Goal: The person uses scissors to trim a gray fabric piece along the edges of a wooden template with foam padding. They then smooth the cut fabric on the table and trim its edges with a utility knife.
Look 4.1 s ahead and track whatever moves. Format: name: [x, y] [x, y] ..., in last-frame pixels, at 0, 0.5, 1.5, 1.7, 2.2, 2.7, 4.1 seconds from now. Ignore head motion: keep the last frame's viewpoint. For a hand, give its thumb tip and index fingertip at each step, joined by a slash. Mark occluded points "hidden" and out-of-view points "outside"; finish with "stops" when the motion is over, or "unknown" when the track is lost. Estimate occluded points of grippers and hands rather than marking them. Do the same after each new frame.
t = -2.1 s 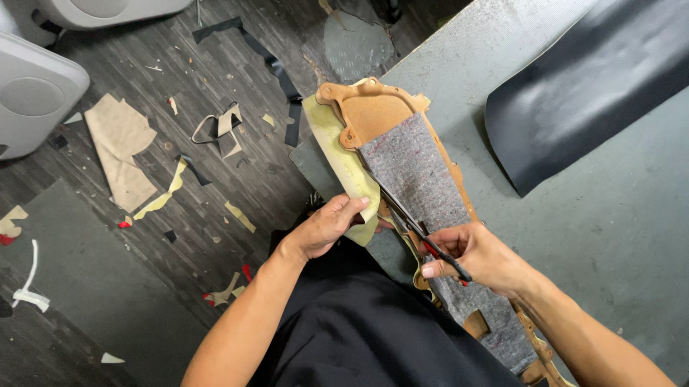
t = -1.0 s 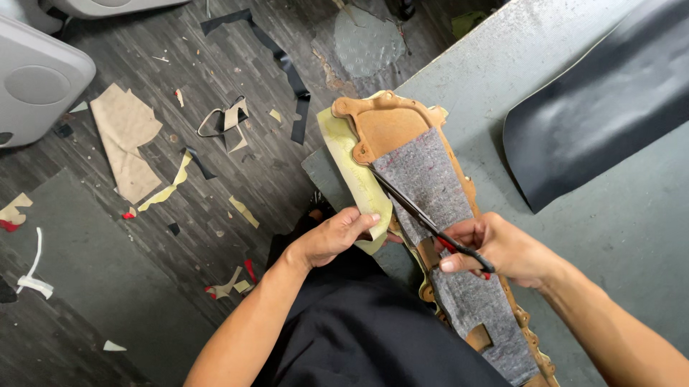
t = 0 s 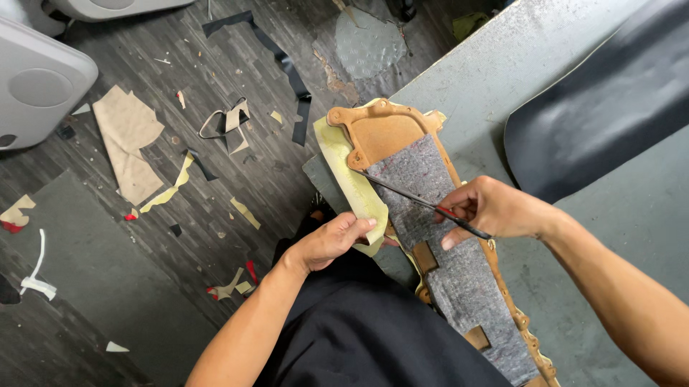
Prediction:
scissors with red and black handles: [433, 207] [406, 229] [320, 218] [302, 204] [306, 164] [361, 161] [389, 162]
long wooden template panel covered in gray fabric: [452, 249] [441, 237] [434, 223] [439, 209] [452, 153] [428, 160] [430, 171]
yellow-backed fabric strip: [361, 196] [351, 203] [312, 205] [301, 200] [307, 171] [313, 201] [338, 201]
left hand: [373, 221]/[390, 228] [365, 221]/[386, 231] [299, 208]/[315, 221] [288, 196]/[303, 209] [289, 151]/[303, 170] [274, 168]/[295, 180] [324, 120]/[332, 130]
right hand: [444, 246]/[435, 221] [405, 265]/[405, 246] [298, 247]/[307, 228] [277, 225]/[286, 214] [278, 178]/[285, 178] [353, 194]/[357, 201] [394, 192]/[401, 192]

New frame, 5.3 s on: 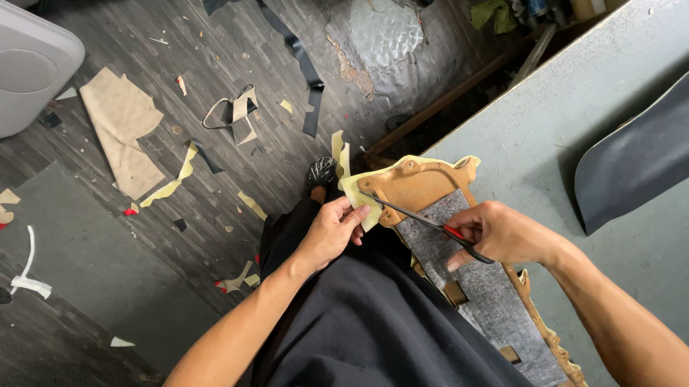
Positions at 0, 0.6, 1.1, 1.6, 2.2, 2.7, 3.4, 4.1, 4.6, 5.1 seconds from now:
scissors with red and black handles: [436, 226] [415, 253] [371, 255] [395, 279] [460, 365] outside outside outside outside outside
long wooden template panel covered in gray fabric: [474, 279] [474, 279] [488, 286] [482, 290] [475, 265] [455, 224] [428, 198] [488, 213] [595, 236] [661, 289]
left hand: [368, 206]/[373, 211] [367, 210]/[372, 215] [352, 216]/[353, 221] [338, 197]/[337, 172] [346, 143]/[346, 134] [379, 41]/[384, 30] outside outside [488, 49]/[435, 59] [650, 263]/[688, 253]
right hand: [446, 270]/[444, 239] [412, 288]/[416, 270] [357, 299]/[361, 288] [369, 317]/[370, 297] [430, 365]/[426, 353] outside outside outside/[654, 382] outside [681, 316]/outside

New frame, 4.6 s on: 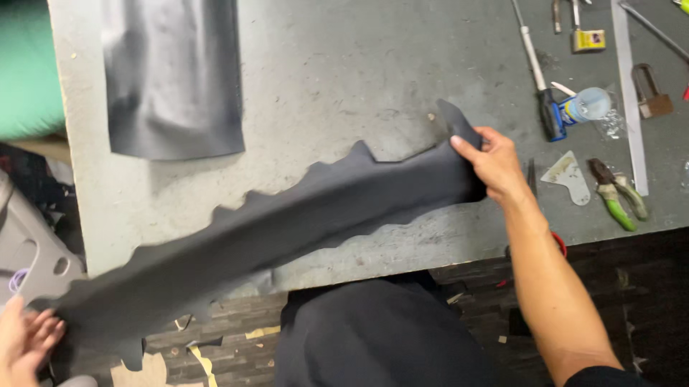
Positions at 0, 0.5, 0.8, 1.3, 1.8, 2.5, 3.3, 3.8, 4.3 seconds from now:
long wooden template panel covered in gray fabric: [274, 231] [292, 225] stops
left hand: [48, 276]/[59, 294] [209, 247]/[191, 228] [325, 228]/[315, 194] [321, 230]/[312, 195] [309, 228]/[308, 198] [256, 223]/[241, 192] unknown
right hand: [458, 142]/[462, 134] [385, 198]/[399, 166] [329, 233]/[327, 199] [380, 208]/[394, 173] stops

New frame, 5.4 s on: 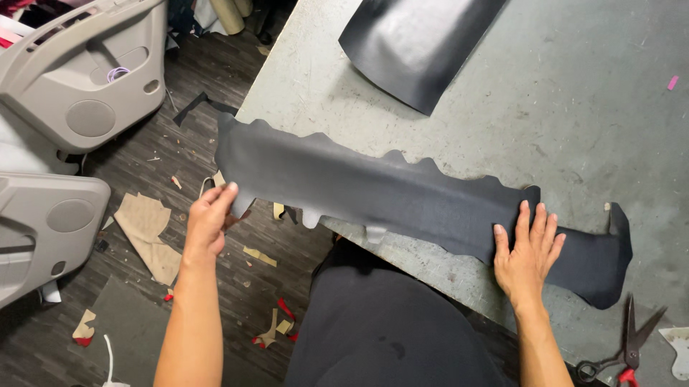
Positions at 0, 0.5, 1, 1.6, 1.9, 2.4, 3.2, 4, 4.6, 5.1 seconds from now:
scissors with red and black handles: [630, 353] [630, 353] [630, 353] [630, 353] [630, 353] [630, 353] [630, 353] [630, 353] outside outside
long wooden template panel covered in gray fabric: [415, 201] [415, 201] [415, 201] [415, 201] [415, 201] [415, 201] [415, 201] [415, 201] [415, 201] [551, 243]
left hand: [233, 188]/[234, 186] [249, 192]/[245, 187] [248, 198]/[219, 171] [355, 239]/[322, 211] [310, 200]/[273, 182] [372, 242]/[347, 204] [368, 238]/[376, 199] [368, 233]/[397, 210] [515, 279]/[515, 271] outside/[662, 347]
right hand: [497, 230]/[526, 204] [499, 230]/[529, 204] [494, 235]/[523, 210] [491, 240]/[519, 216] [490, 239]/[521, 216] [472, 240]/[500, 215] [519, 277]/[554, 271] [552, 347]/[573, 345] outside outside

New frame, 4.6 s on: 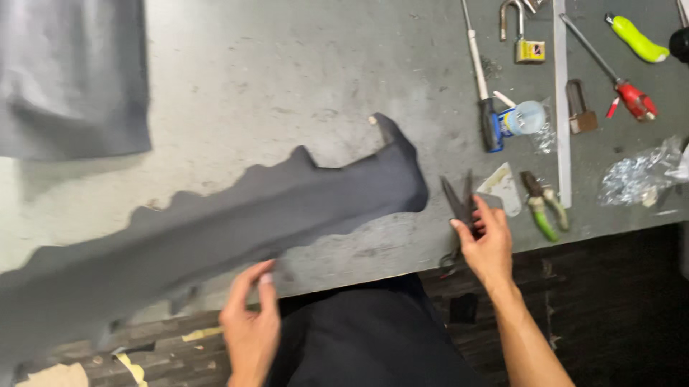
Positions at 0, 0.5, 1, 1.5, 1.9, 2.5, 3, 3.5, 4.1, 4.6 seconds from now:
scissors with red and black handles: [468, 223] [530, 187] [524, 184] [492, 251] [492, 263] [488, 268] [490, 269] [480, 278] [473, 269] [472, 268]
long wooden template panel covered in gray fabric: [205, 239] [284, 215] [217, 251] [274, 254] [297, 251] [317, 266] [315, 264] [316, 259] [305, 253] [306, 248]
left hand: [275, 277]/[276, 262] [442, 186]/[432, 190] [453, 235]/[448, 245] [426, 288]/[417, 278] [440, 288]/[418, 278] [467, 290]/[428, 284] [447, 296]/[420, 294] [436, 299]/[414, 291] [422, 278]/[418, 275] [420, 276]/[413, 274]
right hand: [453, 224]/[475, 197] [501, 193]/[496, 171] [504, 175]/[486, 163] [460, 250]/[439, 238] [453, 257]/[435, 244] [450, 266]/[427, 254] [450, 267]/[428, 254] [443, 283]/[434, 273] [435, 275]/[430, 268] [435, 276]/[430, 266]

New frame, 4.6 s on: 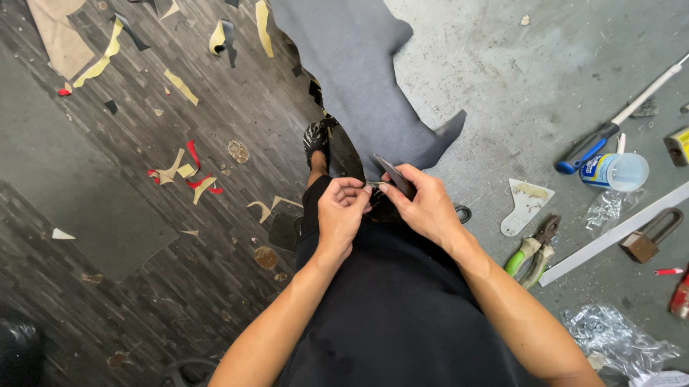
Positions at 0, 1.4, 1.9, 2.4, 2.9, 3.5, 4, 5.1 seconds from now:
scissors with red and black handles: [418, 195] [441, 208] [444, 194] [442, 193] [447, 188] [451, 177] stops
right hand: [381, 186]/[386, 179] [389, 196]/[401, 194] [390, 188]/[404, 186] [389, 190]/[402, 187] [392, 190]/[399, 177] [390, 187]/[398, 176] [391, 189]/[402, 181] [396, 188]/[401, 177]

